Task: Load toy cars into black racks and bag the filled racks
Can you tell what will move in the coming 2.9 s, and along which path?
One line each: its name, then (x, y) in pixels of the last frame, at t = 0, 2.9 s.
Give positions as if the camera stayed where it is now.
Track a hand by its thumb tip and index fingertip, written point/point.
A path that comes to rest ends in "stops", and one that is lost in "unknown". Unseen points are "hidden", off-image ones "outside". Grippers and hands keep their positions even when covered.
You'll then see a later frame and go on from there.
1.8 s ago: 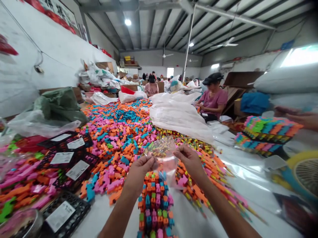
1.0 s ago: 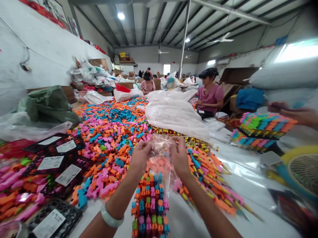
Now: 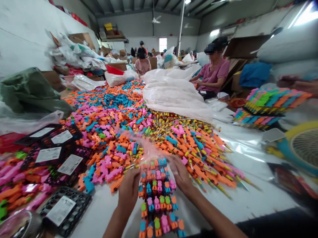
clear plastic bag: (148, 152) (159, 212)
rack filled with colorful toy cars: (158, 197) outside
left hand: (137, 176)/(139, 174) outside
right hand: (172, 166)/(165, 158) outside

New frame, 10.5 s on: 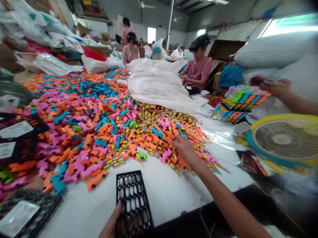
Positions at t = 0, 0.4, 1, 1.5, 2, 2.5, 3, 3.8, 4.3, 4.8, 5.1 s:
black plastic rack: (133, 202) (142, 206) (145, 212) (145, 205) (145, 210) (146, 210) (144, 202) (145, 205) (147, 205) (146, 207) (145, 207)
orange toy car pencil: hidden hidden hidden hidden (126, 170) (124, 176) (121, 176) stops
orange toy car pencil: hidden hidden hidden hidden hidden hidden hidden (137, 161) (139, 163) (138, 162) (128, 173)
left hand: (128, 202)/(133, 196) (132, 222)/(121, 207) (128, 197)/(125, 183) (129, 196)/(124, 184) (128, 195)/(124, 184) (129, 193)/(124, 183) (128, 193)/(120, 185) (128, 194)/(123, 184) (129, 195)/(124, 185) (129, 195)/(124, 186) (127, 197)/(122, 187)
right hand: (177, 144)/(171, 144) (172, 148)/(170, 146) (124, 187)/(125, 185) (138, 161)/(140, 159) (126, 183)/(130, 178) (127, 183)/(130, 184) (177, 142)/(176, 142) (132, 177)/(134, 172) (134, 176)/(138, 172) (133, 176)/(137, 173) (129, 182)/(130, 182)

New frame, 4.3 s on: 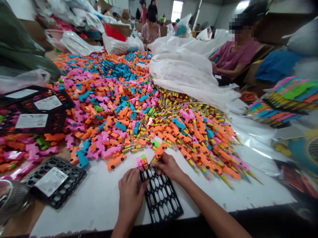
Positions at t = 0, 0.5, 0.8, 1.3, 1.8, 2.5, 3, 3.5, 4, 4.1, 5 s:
black plastic rack: (161, 194) (161, 197) (157, 195) (156, 188) (158, 191) (156, 187) (156, 187) (158, 190) (158, 192) (160, 193) (162, 192)
orange toy car pencil: (159, 153) (159, 151) (149, 160) (149, 163) stops
orange toy car pencil: hidden hidden hidden hidden (166, 149) (154, 160) stops
pink toy car pencil: hidden hidden hidden hidden hidden (188, 113) (190, 112) (165, 157) (165, 149) (162, 148) (157, 157)
left hand: (144, 180)/(139, 170) (144, 180)/(139, 171) (141, 181)/(137, 171) (143, 178)/(136, 168) (144, 179)/(139, 169) (142, 179)/(137, 169) (142, 177)/(136, 169) (144, 178)/(138, 176) (143, 178)/(139, 179) (144, 178)/(140, 177) (142, 165)/(140, 151)
right hand: (150, 163)/(154, 160) (151, 163)/(154, 162) (146, 169)/(147, 169) (214, 155)/(210, 154) (160, 159)/(160, 161) (186, 144)/(182, 142) (192, 123)/(193, 127) (170, 166)/(173, 162) (162, 162)/(163, 162) (156, 162)/(157, 162) (214, 140)/(213, 141)

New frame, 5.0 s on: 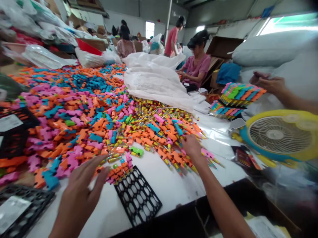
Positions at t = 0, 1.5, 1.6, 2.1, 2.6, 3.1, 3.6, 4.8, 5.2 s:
orange toy car pencil: hidden hidden hidden (174, 140) (122, 179) (114, 188) stops
orange toy car pencil: hidden hidden hidden hidden (145, 172) (145, 172) (149, 156) (120, 184) (120, 184)
left hand: (113, 170)/(113, 159) (124, 158)/(123, 149) (125, 156)/(124, 147) (128, 157)/(128, 146) stops
right hand: (184, 139)/(184, 140) (176, 151)/(175, 153) (176, 147)/(178, 152) (175, 144)/(177, 144) (119, 195)/(123, 191) (118, 198)/(119, 190) (159, 160)/(158, 159) (141, 166)/(143, 163) (160, 151)/(164, 155)

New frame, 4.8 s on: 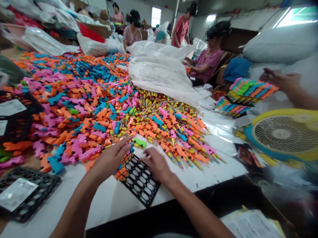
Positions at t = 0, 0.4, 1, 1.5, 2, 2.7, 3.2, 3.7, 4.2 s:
orange toy car pencil: hidden hidden hidden hidden (153, 133) (146, 147) (138, 152) (134, 161) (135, 161)
right hand: (144, 157)/(146, 154) (163, 143)/(167, 147) (132, 171)/(132, 171) (158, 126)/(158, 127) (160, 143)/(156, 143) (141, 161)/(142, 157) (135, 167)/(135, 166) (137, 167)/(137, 164) (159, 156)/(161, 159)

